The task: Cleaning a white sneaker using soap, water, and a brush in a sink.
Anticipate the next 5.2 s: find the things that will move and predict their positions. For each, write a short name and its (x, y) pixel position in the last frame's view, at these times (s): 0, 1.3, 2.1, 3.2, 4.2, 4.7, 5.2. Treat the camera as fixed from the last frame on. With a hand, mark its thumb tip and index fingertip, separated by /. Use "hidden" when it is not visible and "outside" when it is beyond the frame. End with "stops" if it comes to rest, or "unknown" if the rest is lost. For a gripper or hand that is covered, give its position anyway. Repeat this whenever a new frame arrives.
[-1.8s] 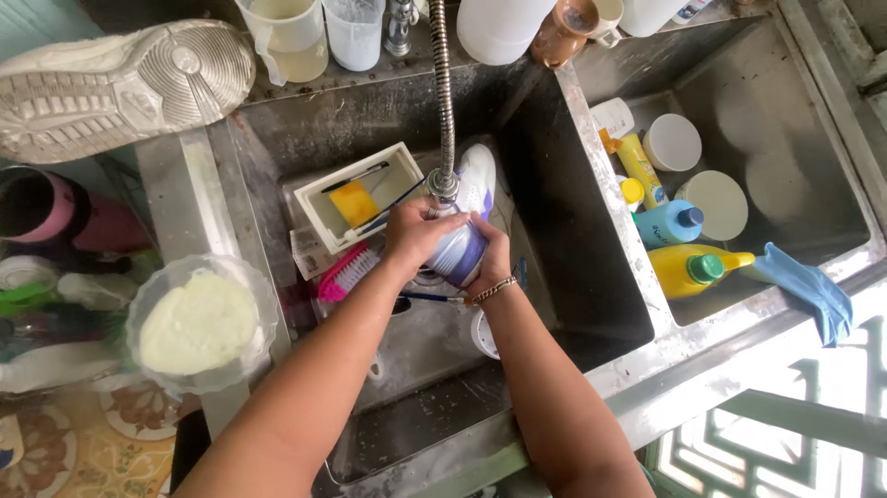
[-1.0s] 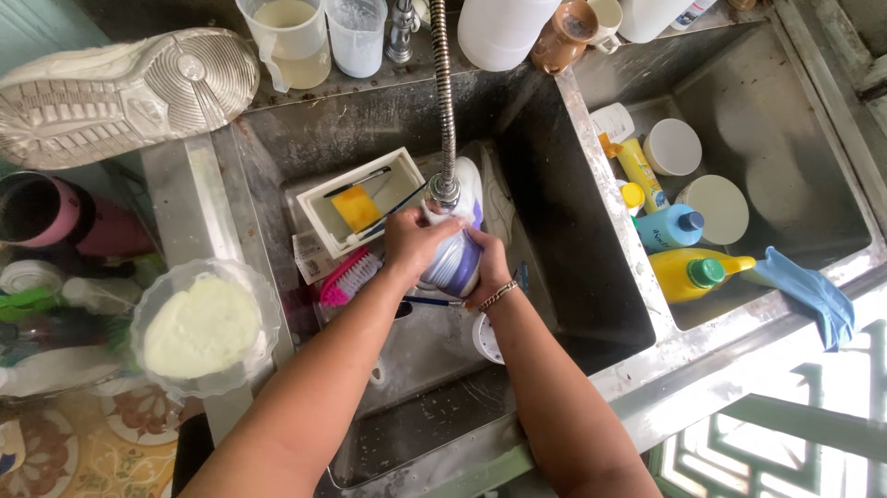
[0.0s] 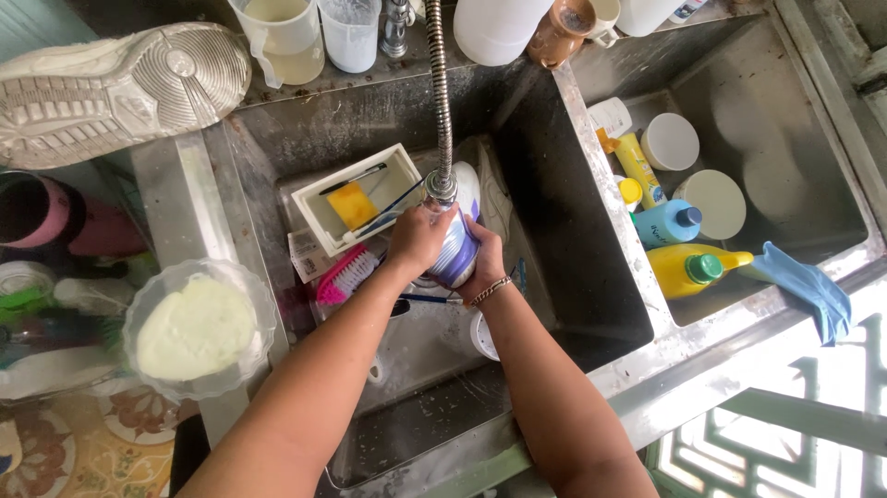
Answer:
left hand: (455, 206)/(445, 223) (474, 217)/(468, 215) (474, 224)/(466, 214) (480, 232)/(467, 214) (458, 206)/(447, 218) (457, 199)/(446, 211) (455, 199)/(442, 214)
right hand: (468, 215)/(437, 224) (478, 214)/(454, 217) (476, 212)/(456, 213) (480, 211)/(458, 213) (472, 212)/(453, 213) stops

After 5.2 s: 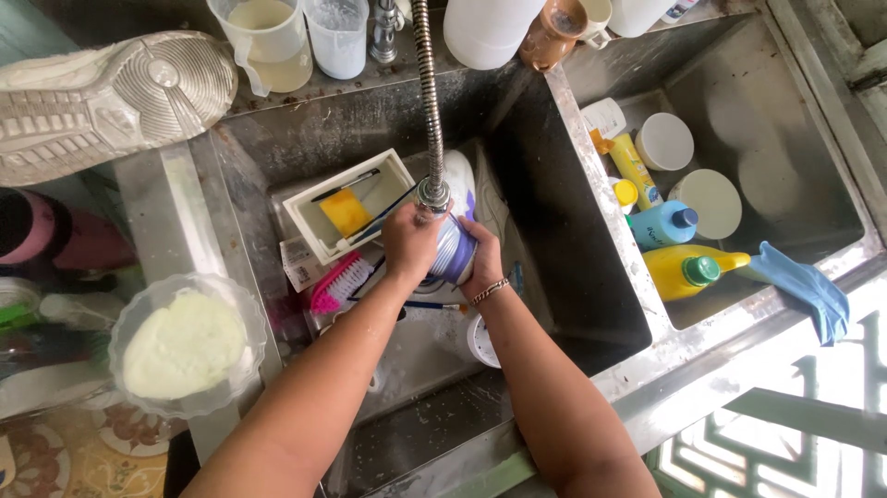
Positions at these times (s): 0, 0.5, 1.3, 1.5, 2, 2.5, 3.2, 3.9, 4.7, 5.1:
white sneaker with purple laces: (452, 224) (452, 225) (454, 226) (455, 223) (453, 222) (452, 219) (437, 235) (449, 223) (462, 209) (469, 208)
left hand: (448, 204)/(436, 218) (439, 213)/(433, 216) (451, 203)/(441, 223) (454, 209)/(440, 231) (449, 207)/(439, 213) (450, 205)/(439, 219) (451, 285)/(430, 290) (395, 231)/(402, 230) (406, 236)/(405, 230) (430, 246)/(435, 227)
right hand: (464, 218)/(445, 220) (465, 218)/(447, 221) (463, 218)/(442, 221) (466, 218)/(447, 220) (463, 218)/(444, 217) (463, 216)/(445, 217) (446, 213)/(417, 230) (436, 231)/(438, 221) (456, 224)/(465, 216) (467, 223)/(476, 213)

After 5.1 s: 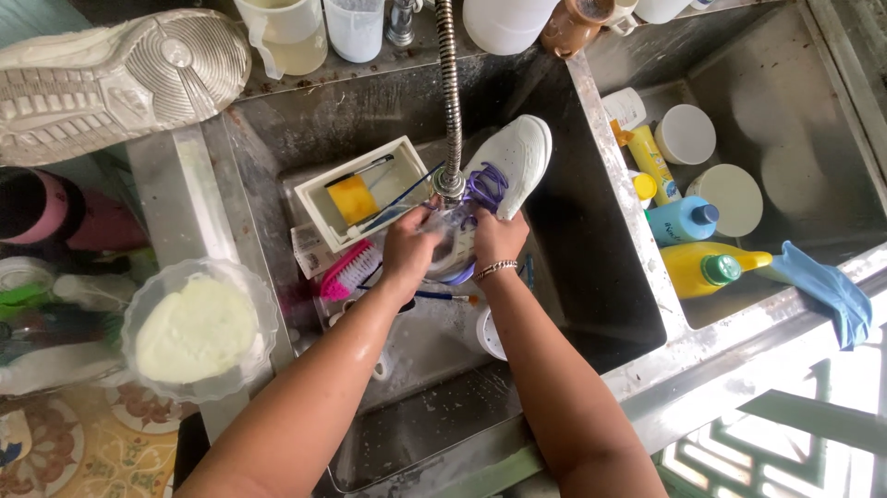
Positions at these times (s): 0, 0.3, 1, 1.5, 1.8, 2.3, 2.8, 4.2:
white sneaker with purple laces: (482, 194) (479, 194) (488, 192) (495, 191) (512, 192) (529, 184) (554, 187) (505, 209)
flexible chrome faucet spout: (452, 94) (452, 94) (452, 94) (452, 94) (452, 94) (452, 94) (452, 94) (491, 101)
left hand: (441, 230)/(447, 211) (431, 202)/(429, 216) (433, 233)/(446, 196) (436, 225)/(413, 213) (433, 232)/(439, 201) (448, 217)/(460, 211) (448, 214)/(461, 205) (458, 208)/(479, 194)
right hand: (479, 209)/(489, 199) (470, 209)/(482, 204) (480, 204)/(493, 197) (485, 196)/(508, 188) (499, 195)/(521, 190) (514, 192)/(532, 180) (539, 205)/(557, 186) (500, 213)/(496, 204)

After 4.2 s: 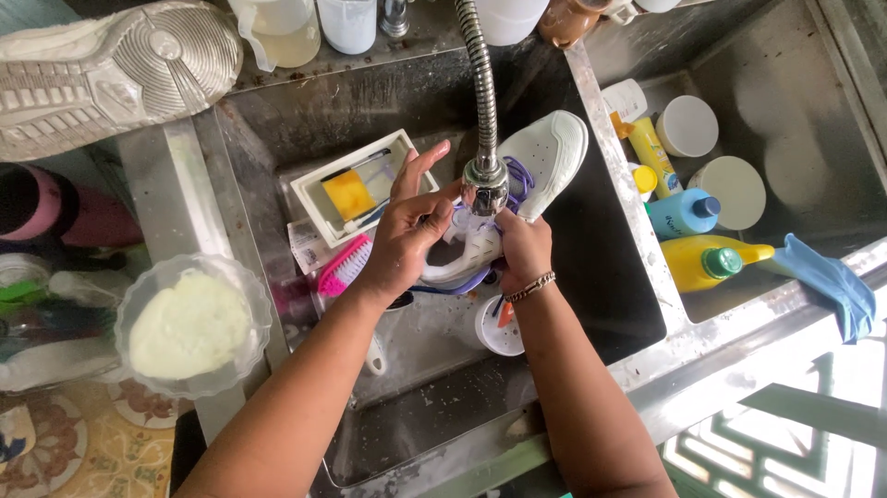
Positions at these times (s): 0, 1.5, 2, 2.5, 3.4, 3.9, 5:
white sneaker with purple laces: (502, 205) (478, 228) (472, 233) (470, 227) (514, 190) (515, 183) (364, 271)
flexible chrome faucet spout: (485, 94) (487, 92) (495, 88) (497, 87) (488, 98) (466, 110) (466, 110)
left hand: (452, 203)/(474, 189) (459, 203)/(477, 190) (458, 201)/(477, 186) (458, 199)/(478, 185) (439, 191)/(465, 180) (442, 206)/(441, 163) (433, 249)/(434, 255)
right hand: (497, 209)/(493, 200) (478, 230)/(468, 228) (472, 238)/(464, 235) (462, 227)/(453, 222) (500, 204)/(506, 188) (501, 192)/(511, 181) (406, 289)/(452, 258)

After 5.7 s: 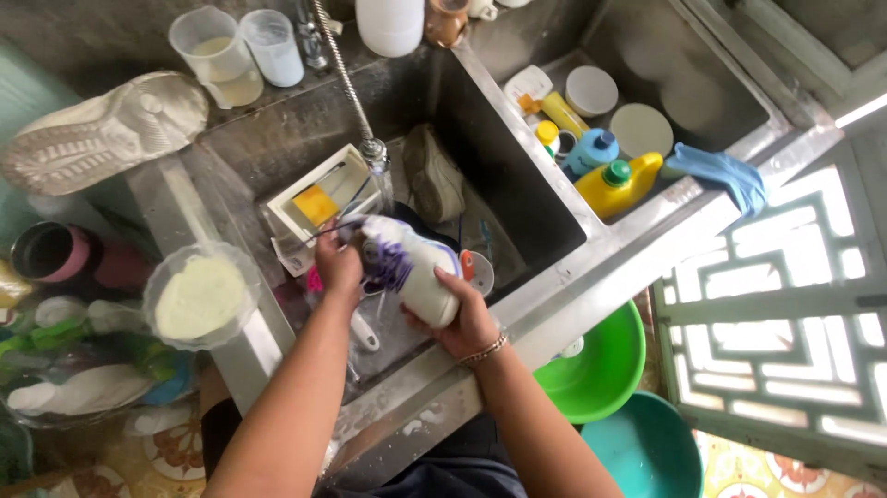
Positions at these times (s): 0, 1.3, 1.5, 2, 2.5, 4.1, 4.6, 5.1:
white sneaker with purple laces: (406, 266) (410, 193) (417, 193) (421, 198) (427, 194) (603, 336) hidden hidden
flexible chrome faucet spout: (346, 83) (357, 57) (362, 58) (371, 57) (383, 62) (358, 81) stops
left hand: (355, 237)/(345, 217) (368, 161)/(380, 137) (368, 165)/(382, 138) (355, 157)/(380, 126) (351, 156)/(379, 129) (356, 205)/(357, 198) (353, 118)/(356, 106) (343, 80)/(339, 28)
right hand: (447, 272)/(413, 271) (443, 216)/(409, 205) (453, 216)/(416, 203) (456, 217)/(420, 204) (459, 213)/(424, 202) (571, 416)/(614, 414) unknown

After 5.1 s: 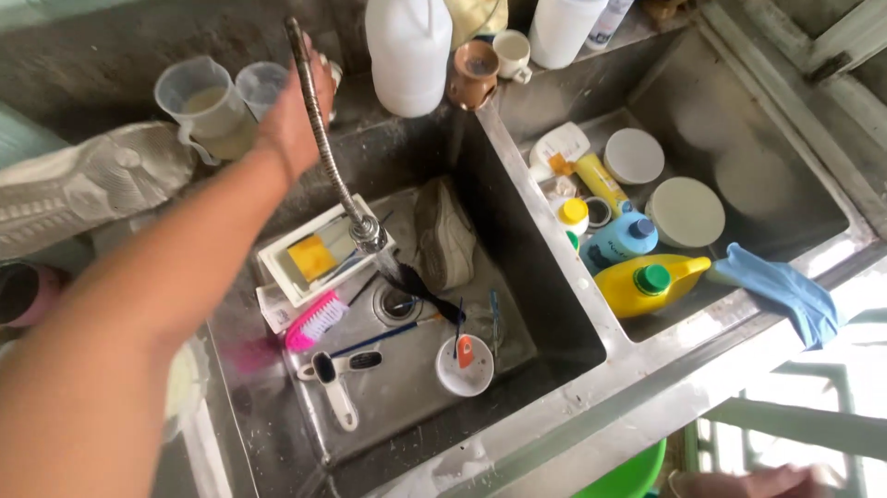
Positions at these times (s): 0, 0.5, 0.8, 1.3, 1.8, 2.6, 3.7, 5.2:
dirty white sneaker with grey sole: (445, 235) (446, 229) (457, 235) (344, 368) (264, 483) outside outside outside
pink scrub brush: (316, 321) (316, 321) (316, 321) (316, 321) (316, 321) (382, 310) (159, 434) (408, 488)
left hand: (327, 129)/(323, 72) (312, 442)/(321, 422) outside/(336, 451) (336, 430)/(325, 393) outside/(261, 489) outside outside outside

